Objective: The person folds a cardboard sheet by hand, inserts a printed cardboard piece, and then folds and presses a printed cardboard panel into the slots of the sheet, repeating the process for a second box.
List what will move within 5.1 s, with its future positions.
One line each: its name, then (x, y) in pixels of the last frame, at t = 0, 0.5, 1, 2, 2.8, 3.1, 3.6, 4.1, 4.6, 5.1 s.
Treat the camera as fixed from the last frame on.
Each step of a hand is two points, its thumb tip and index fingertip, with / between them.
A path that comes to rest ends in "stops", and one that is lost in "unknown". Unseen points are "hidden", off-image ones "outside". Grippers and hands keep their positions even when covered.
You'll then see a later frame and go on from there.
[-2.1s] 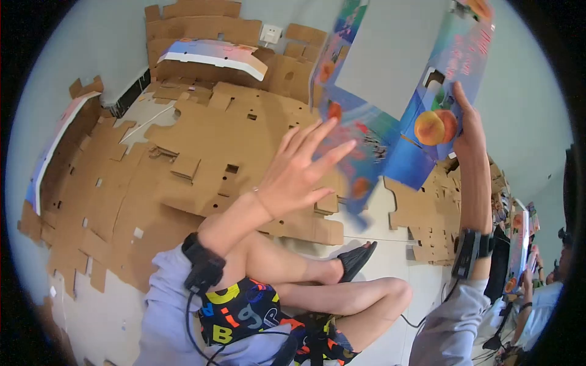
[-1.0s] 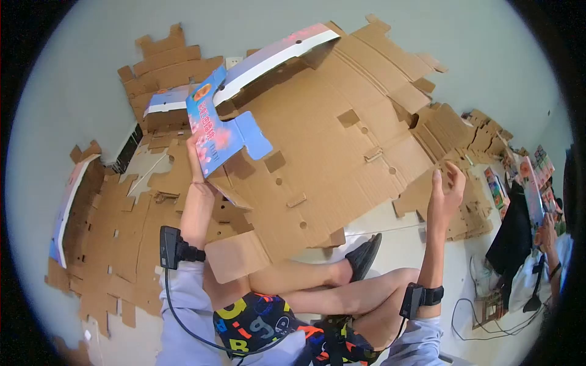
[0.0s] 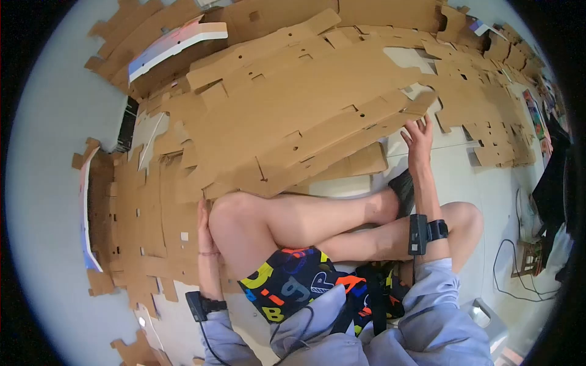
printed die-cut cardboard box sheet: (293, 110) (287, 103) (279, 103) (280, 112) (276, 110) (274, 114) (278, 107) (283, 117) (286, 117) (286, 105)
left hand: (204, 207)/(208, 196) (223, 180)/(221, 163) (232, 171)/(226, 165) (245, 186)/(242, 161) (244, 165)/(242, 162) (247, 145)/(240, 147) (248, 150)/(245, 143) (249, 157)/(247, 150) (250, 117)/(243, 125) (251, 158)/(248, 146)
right hand: (406, 121)/(421, 112) (350, 167)/(352, 149) (342, 152)/(346, 149) (320, 184)/(321, 149) (316, 149)/(335, 138) (314, 131)/(331, 124) (319, 132)/(324, 123) (304, 142)/(324, 135) (307, 100)/(320, 105) (334, 120)/(335, 126)

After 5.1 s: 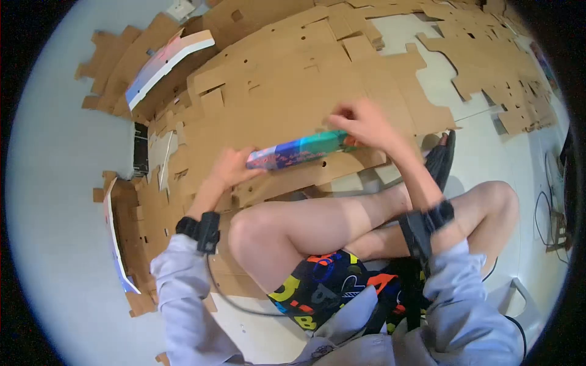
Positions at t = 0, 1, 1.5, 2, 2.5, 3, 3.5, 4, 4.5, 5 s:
printed die-cut cardboard box sheet: (291, 101) (300, 88) (297, 58) outside (493, 63) stops
printed die-cut cardboard box sheet: hidden hidden (301, 95) (301, 95) (301, 95) (269, 115) (263, 113) (257, 103) (251, 102) (257, 130)
left hand: (262, 167)/(257, 154) (203, 175)/(202, 168) (188, 187)/(189, 183) (230, 137)/(227, 121) (232, 206)/(226, 191) (239, 206)/(233, 189) (221, 194)/(219, 187) (194, 154)/(165, 166) (195, 158)/(197, 160) (238, 174)/(227, 171)
right hand: (341, 111)/(345, 116) (304, 143)/(305, 153) (279, 152)/(283, 136) unknown

